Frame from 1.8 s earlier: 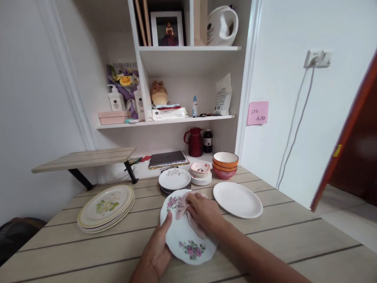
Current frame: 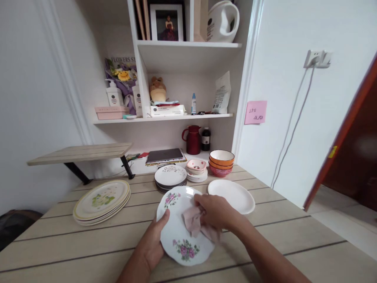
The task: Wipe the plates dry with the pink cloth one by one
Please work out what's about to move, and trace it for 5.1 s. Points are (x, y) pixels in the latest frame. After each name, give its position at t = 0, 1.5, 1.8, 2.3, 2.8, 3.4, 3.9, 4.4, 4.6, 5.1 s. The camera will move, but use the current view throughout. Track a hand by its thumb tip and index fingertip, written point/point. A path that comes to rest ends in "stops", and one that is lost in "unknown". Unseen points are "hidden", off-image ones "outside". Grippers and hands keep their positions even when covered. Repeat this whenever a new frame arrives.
pink cloth: (197, 222) (185, 201) (165, 213) (200, 225) (174, 208) (171, 241) (199, 239) (178, 211) (197, 217) (175, 235)
left hand: (172, 211)/(176, 206) (161, 207)/(179, 205) (162, 206)/(177, 200) (159, 207)/(179, 206) (161, 206)/(179, 204) (162, 206)/(181, 206) (161, 207)/(180, 206) (165, 206)/(180, 206) (166, 206)/(179, 206) (171, 209)/(177, 208)
right hand: (204, 220)/(196, 208) (193, 198)/(185, 185) (172, 219)/(157, 208) (203, 219)/(198, 211) (182, 210)/(169, 199) (179, 229)/(164, 212) (204, 226)/(193, 215) (186, 208)/(174, 199) (202, 207)/(192, 202) (183, 232)/(168, 210)

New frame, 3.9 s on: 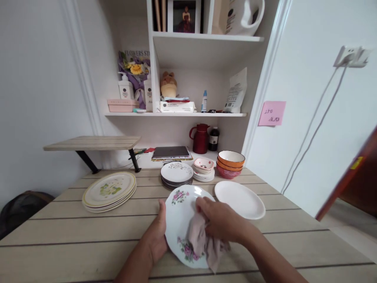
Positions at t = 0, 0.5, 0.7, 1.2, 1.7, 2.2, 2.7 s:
pink cloth: (204, 238) (184, 208) (203, 215) (180, 231) (189, 232) stops
left hand: (166, 201)/(185, 203) (171, 202)/(186, 202) (172, 202)/(184, 203) (177, 204)/(182, 204) (183, 215)/(179, 207) (182, 218)/(180, 212) (184, 217)/(182, 210)
right hand: (210, 226)/(199, 213) (192, 205)/(181, 195) (209, 206)/(198, 200) (188, 229)/(174, 206) (205, 203)/(196, 191) (209, 191)/(205, 181) (216, 187)/(212, 181)

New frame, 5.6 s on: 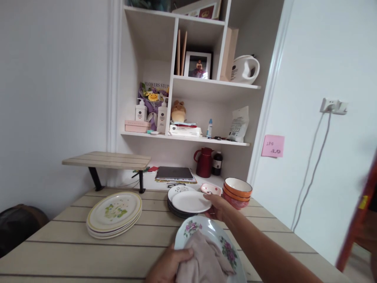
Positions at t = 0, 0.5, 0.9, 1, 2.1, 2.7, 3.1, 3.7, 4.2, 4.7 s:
white plate with pink flowers: (210, 255) (210, 254) (209, 248) (207, 248) (204, 257) (205, 261) (211, 272) (209, 266) (207, 261) (206, 263)
pink cloth: (202, 260) (203, 259) (200, 255) (199, 255) (193, 269) (211, 250) (196, 222) (195, 225) outside (209, 236)
plain white plate: (191, 202) (189, 200) (187, 199) (187, 198) (186, 195) stops
left hand: (193, 254)/(194, 240) (192, 253)/(194, 240) (193, 257)/(197, 243) (191, 257)/(196, 241) (193, 239)/(199, 240) (181, 229)/(197, 236) (180, 231)/(197, 235) (182, 233)/(196, 234) (182, 232)/(199, 236) (180, 233)/(194, 233)

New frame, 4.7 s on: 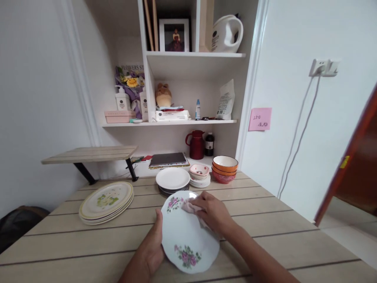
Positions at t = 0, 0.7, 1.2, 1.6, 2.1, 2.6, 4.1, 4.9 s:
pink cloth: (193, 210) (171, 230) (197, 220) (174, 207) (197, 214) (172, 222) (172, 232) (178, 204)
right hand: (198, 213)/(189, 205) (175, 245)/(164, 233) (209, 219)/(195, 216) (180, 218)/(169, 204) (208, 218)/(196, 212) (178, 224)/(166, 217) (180, 241)/(167, 240) (184, 217)/(176, 204)

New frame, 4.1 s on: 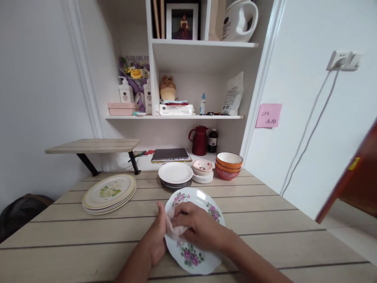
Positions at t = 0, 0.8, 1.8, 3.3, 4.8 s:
pink cloth: (175, 225) (180, 198) (175, 215) (183, 204) (195, 215)
right hand: (183, 234)/(170, 233) (186, 211)/(179, 197) (183, 233)/(167, 219) (195, 221)/(180, 199) (206, 205)/(197, 203)

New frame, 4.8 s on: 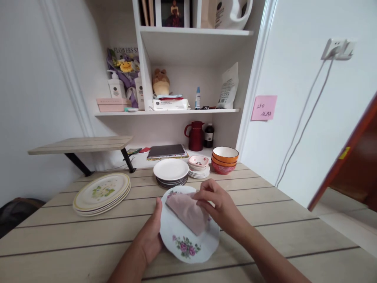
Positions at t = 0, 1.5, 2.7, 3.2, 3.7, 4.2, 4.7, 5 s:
white plate with pink flowers: (189, 225) (188, 225) (192, 233) stops
pink cloth: (189, 211) (181, 222) (187, 211) (185, 209) (188, 217) (187, 224) (192, 216) (192, 202)
left hand: (165, 199)/(179, 202) (165, 199)/(181, 204) (170, 202)/(184, 209) stops
right hand: (200, 201)/(192, 200) (190, 214)/(184, 218) (201, 208)/(189, 198) (192, 215)/(186, 206) (193, 214)/(186, 200) (189, 216)/(186, 208) (189, 218)/(196, 209) (203, 210)/(197, 201)

